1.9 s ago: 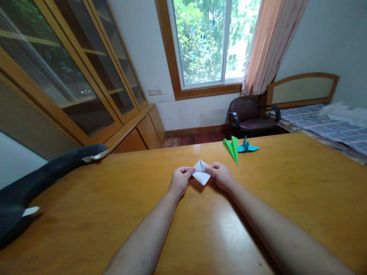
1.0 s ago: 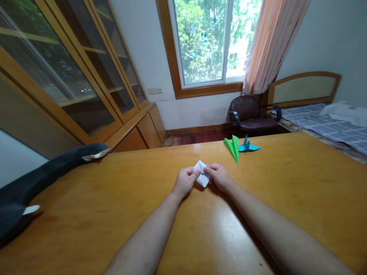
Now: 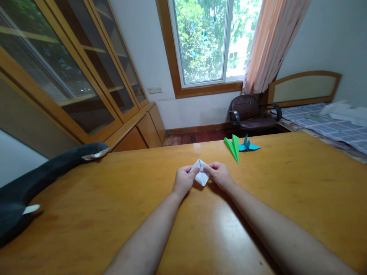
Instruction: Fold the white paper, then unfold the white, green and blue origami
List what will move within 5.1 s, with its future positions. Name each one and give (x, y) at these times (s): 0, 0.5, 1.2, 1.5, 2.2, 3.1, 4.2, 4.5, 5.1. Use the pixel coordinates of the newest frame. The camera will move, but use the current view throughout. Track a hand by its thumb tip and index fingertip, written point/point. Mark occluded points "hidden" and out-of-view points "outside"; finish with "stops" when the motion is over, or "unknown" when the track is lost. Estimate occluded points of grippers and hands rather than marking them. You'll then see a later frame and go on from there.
left hand: (200, 168)/(200, 171) (199, 167)/(197, 162) (199, 166)/(197, 163) (200, 168)/(198, 164) (195, 165)/(193, 165) (193, 169)/(194, 164) (197, 184)/(195, 171) (198, 175)/(196, 173) (197, 169)/(200, 174)

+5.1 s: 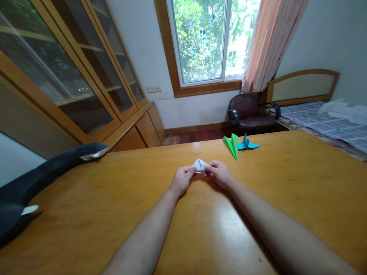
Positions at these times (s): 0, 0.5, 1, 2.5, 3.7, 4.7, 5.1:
left hand: (197, 168)/(200, 173) (196, 165)/(197, 171) (198, 167)/(197, 165) (200, 168)/(193, 164) (202, 168)/(199, 165) (203, 171)/(201, 163) (199, 174)/(203, 166)
right hand: (205, 167)/(209, 171) (205, 164)/(207, 169) (203, 165)/(206, 165) (200, 170)/(204, 167) (200, 171)/(195, 166) (200, 169)/(195, 166) (204, 173)/(197, 163)

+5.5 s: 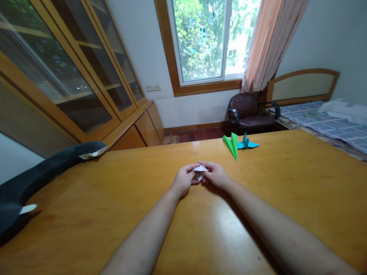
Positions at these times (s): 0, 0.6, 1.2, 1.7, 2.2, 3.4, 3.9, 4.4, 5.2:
left hand: (200, 171)/(202, 166) (199, 170)/(193, 157) (198, 168)/(197, 165) (202, 173)/(202, 168) (203, 174)/(203, 166) (201, 172)/(202, 169) (202, 171)/(203, 171) (205, 176)/(206, 173) (202, 175)/(203, 172)
right hand: (201, 174)/(196, 165) (200, 170)/(203, 157) (203, 166)/(204, 166) (202, 168)/(203, 168) (203, 168)/(203, 168) (203, 175)/(204, 169) (204, 176)/(204, 171) (203, 172)/(206, 170) (204, 172)/(204, 172)

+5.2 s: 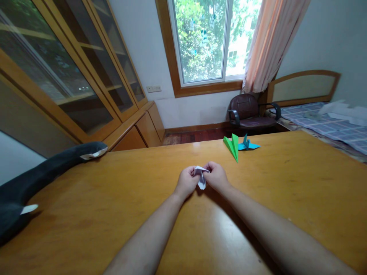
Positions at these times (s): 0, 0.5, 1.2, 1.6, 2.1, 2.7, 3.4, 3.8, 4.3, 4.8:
white origami paper boat: (201, 176) (195, 170) (184, 166) (190, 169) (191, 169) (190, 171) (193, 170) (189, 172) (210, 151) (225, 147)
left hand: (202, 176)/(203, 173) (198, 170)/(197, 169) (191, 164)/(190, 162) (193, 166)/(193, 163) (194, 167)/(193, 166) (190, 163)/(187, 163) (189, 164)/(189, 163) (185, 164)/(187, 169) (193, 167)/(187, 157) (198, 176)/(198, 171)
right hand: (204, 173)/(204, 173) (199, 174)/(194, 167) (195, 180)/(188, 167) (196, 173)/(199, 178) (195, 174)/(195, 177) (194, 181)/(191, 172) (198, 171)/(196, 162) (196, 184)/(190, 178) (214, 160)/(214, 164) (227, 155)/(228, 158)

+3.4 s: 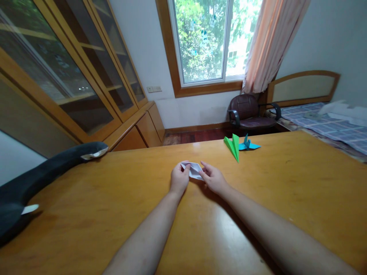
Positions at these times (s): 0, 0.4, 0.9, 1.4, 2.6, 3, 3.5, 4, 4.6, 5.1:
white origami paper boat: (193, 170) (190, 172) (211, 151) (226, 147) stops
left hand: (189, 164)/(189, 163) (186, 164)/(187, 169) (194, 167)/(187, 157) (199, 176)/(199, 171) (198, 181)/(197, 172) (198, 184)/(197, 173) (198, 184)/(197, 173) (198, 186)/(197, 176) (198, 171)/(198, 170) (199, 171)/(199, 171)
right hand: (199, 171)/(197, 162) (197, 184)/(190, 178) (214, 160)/(214, 164) (228, 155)/(228, 158) (212, 180)/(210, 173) (210, 183)/(209, 171) (211, 181)/(210, 172) (211, 180)/(210, 173) (213, 180)/(211, 173) (228, 153)/(228, 147)

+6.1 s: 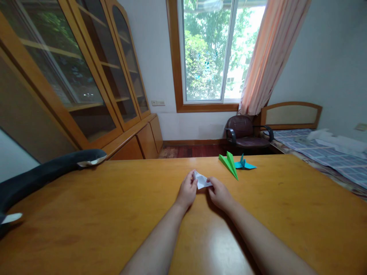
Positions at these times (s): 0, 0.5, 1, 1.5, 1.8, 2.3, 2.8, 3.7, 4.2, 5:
white origami paper boat: (201, 181) (203, 182) (203, 185) (205, 180) (202, 178) (201, 180) (198, 181) (205, 188) (197, 179) (204, 184)
left hand: (196, 180)/(195, 171) (203, 183)/(199, 173) (207, 187)/(200, 177) (205, 187)/(203, 175) (204, 185)/(200, 175) (204, 184)/(199, 174) (201, 183)/(198, 177) (205, 191)/(210, 182) (196, 182)/(192, 171) (205, 191)/(207, 182)
right hand: (210, 187)/(205, 185) (207, 184)/(204, 179) (207, 184)/(205, 179) (207, 186)/(202, 177) (206, 185)/(204, 177) (211, 185)/(208, 184) (207, 185)/(204, 184) (208, 188)/(205, 188) (206, 185)/(204, 181) (211, 185)/(206, 183)

